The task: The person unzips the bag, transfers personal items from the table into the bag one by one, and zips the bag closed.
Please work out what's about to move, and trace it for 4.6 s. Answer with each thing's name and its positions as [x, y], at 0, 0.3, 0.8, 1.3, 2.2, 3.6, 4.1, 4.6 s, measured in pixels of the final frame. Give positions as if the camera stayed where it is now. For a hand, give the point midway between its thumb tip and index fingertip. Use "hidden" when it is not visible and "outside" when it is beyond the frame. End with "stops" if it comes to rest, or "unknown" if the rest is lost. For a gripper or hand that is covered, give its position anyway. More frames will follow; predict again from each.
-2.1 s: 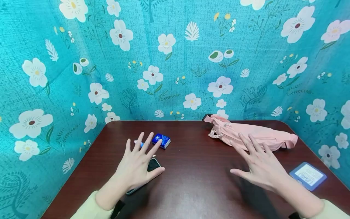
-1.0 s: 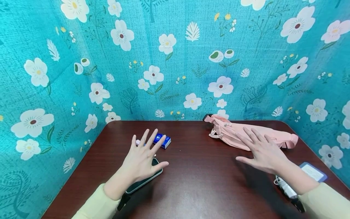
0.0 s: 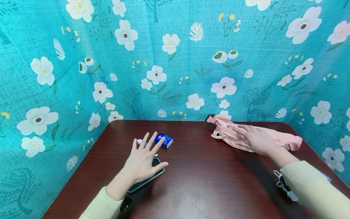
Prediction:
pink waist bag: [252, 136] [252, 136] [252, 136] [252, 136] [246, 136] [217, 139] [209, 146] [203, 153]
right hand: [237, 136] [237, 134] [238, 133] [238, 132] [232, 132] [218, 145] [214, 153] [212, 160]

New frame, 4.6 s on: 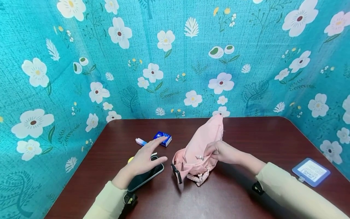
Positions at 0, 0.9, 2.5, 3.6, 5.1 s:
pink waist bag: [200, 151] [197, 159] stops
left hand: [169, 148] [177, 159] [195, 181] stops
right hand: [211, 157] [209, 163] [218, 160] [202, 169] [206, 164]

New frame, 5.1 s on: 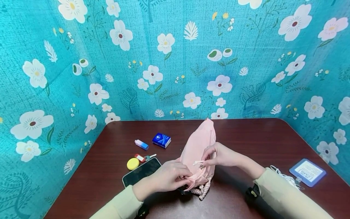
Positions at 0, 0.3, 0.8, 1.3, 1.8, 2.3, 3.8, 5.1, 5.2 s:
left hand: [195, 181] [195, 181] [195, 182] [195, 182] [195, 184] [197, 185] [198, 191] stops
right hand: [206, 165] [207, 161] [207, 154] [207, 157] [207, 157] [209, 151] [213, 130] [213, 156] [213, 156]

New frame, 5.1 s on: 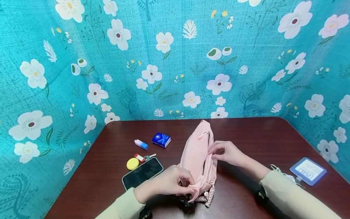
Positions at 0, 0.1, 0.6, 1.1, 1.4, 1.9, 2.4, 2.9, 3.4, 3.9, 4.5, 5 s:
left hand: [197, 191] [197, 191] [196, 174] [202, 164] [204, 166] [205, 171] [205, 170] [206, 156] [206, 146] [205, 147] [201, 151] [198, 150]

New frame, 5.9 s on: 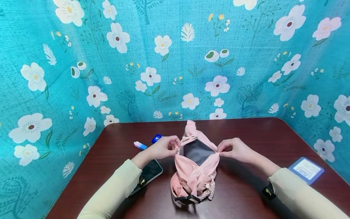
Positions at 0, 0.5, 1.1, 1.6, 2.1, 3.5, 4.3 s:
left hand: [182, 150] [189, 149] stops
right hand: [220, 155] [216, 155] [235, 151] [259, 157] [276, 168] [285, 183] [281, 179]

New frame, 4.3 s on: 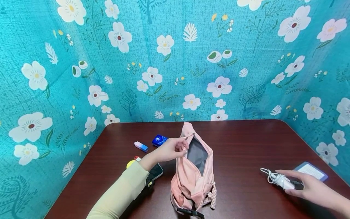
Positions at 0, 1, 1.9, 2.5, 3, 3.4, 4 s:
white charger with wrapped cable: [281, 181] [271, 167] [239, 146] [224, 142] [216, 142] [209, 146] [201, 150]
right hand: [283, 183] [275, 167] [245, 147] [230, 143] [221, 143] [214, 146] [205, 149]

